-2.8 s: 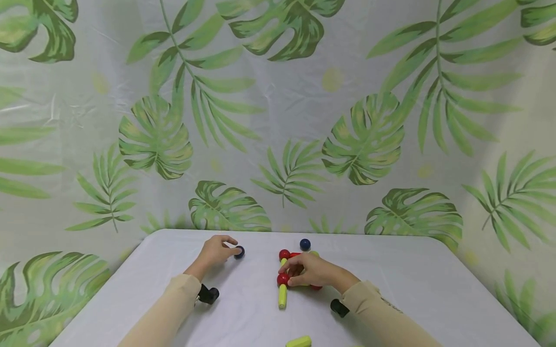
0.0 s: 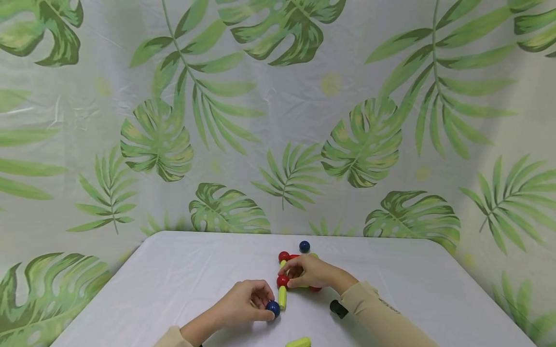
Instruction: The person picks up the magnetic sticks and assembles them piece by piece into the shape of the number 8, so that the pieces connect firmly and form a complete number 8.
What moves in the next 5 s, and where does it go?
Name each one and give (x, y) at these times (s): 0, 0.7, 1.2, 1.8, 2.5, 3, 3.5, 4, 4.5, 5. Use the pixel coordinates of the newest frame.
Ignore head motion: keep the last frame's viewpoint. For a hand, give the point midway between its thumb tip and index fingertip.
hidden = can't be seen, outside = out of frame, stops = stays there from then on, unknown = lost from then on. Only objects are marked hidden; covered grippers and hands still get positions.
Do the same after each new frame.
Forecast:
blue magnetic ball: (273, 309) (281, 318) stops
yellow-green magnetic stick: (299, 343) (299, 343) (299, 343) (299, 343) (299, 343) (299, 343) (299, 343) (298, 343) (300, 340) (308, 319)
left hand: (278, 307) (285, 316) (286, 309) stops
right hand: (288, 279) (288, 279) (288, 279) (288, 280) (297, 279) (306, 311) (306, 333) (305, 341) (310, 338) (316, 319)

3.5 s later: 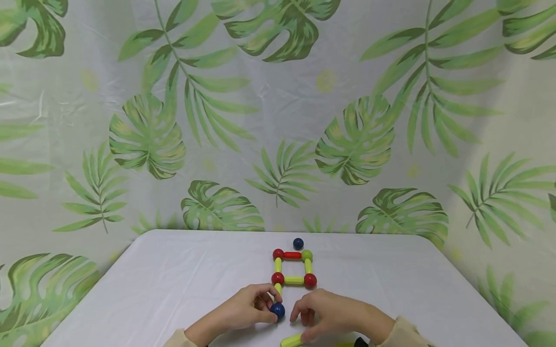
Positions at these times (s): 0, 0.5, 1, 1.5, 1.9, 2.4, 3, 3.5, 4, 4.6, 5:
yellow-green magnetic stick: (293, 340) (293, 340) (295, 336) (302, 316) (300, 310) stops
right hand: (300, 329) (300, 337) (304, 334) (311, 315) (308, 309) (306, 311) unknown

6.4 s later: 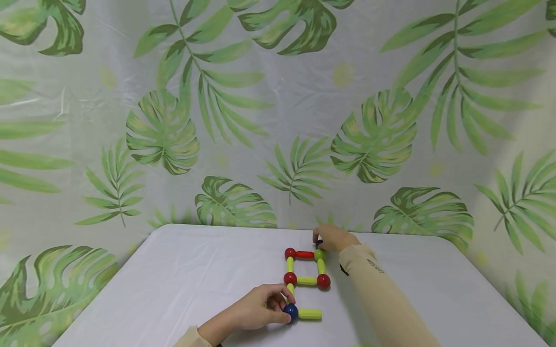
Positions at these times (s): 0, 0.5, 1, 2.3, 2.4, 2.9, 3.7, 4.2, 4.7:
blue magnetic ball: (320, 244) (328, 244) (340, 245) (343, 264) (342, 268) (340, 286) (336, 313) (333, 317) (331, 318)
right hand: (320, 245) (327, 244) (339, 244) (342, 263) (341, 267) (340, 284) (336, 310) (333, 314) (331, 315)

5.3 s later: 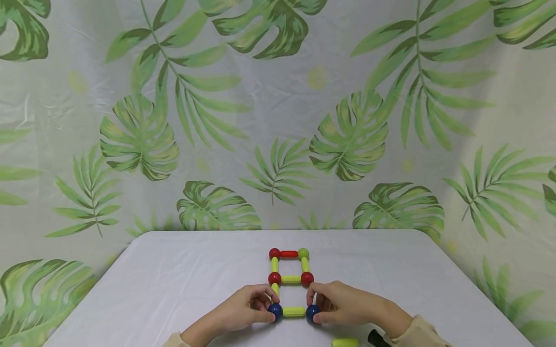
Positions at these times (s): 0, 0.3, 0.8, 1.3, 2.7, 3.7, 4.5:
yellow-green magnetic stick: (345, 343) (345, 343) (345, 343) (345, 343) (345, 341) (350, 334) (329, 289)
left hand: (280, 308) (281, 307) (281, 303) (281, 293) stops
right hand: (314, 310) (313, 309) (313, 309) (324, 309) (341, 341) (346, 326) (328, 283)

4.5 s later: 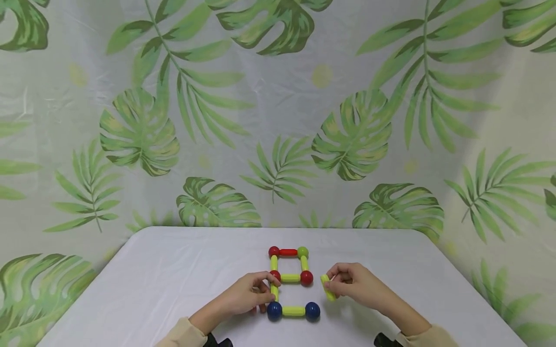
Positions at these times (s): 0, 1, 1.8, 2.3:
yellow-green magnetic stick: (328, 288) (310, 283) (308, 291) (310, 292)
right hand: (328, 282) (312, 277) (311, 286) (313, 288)

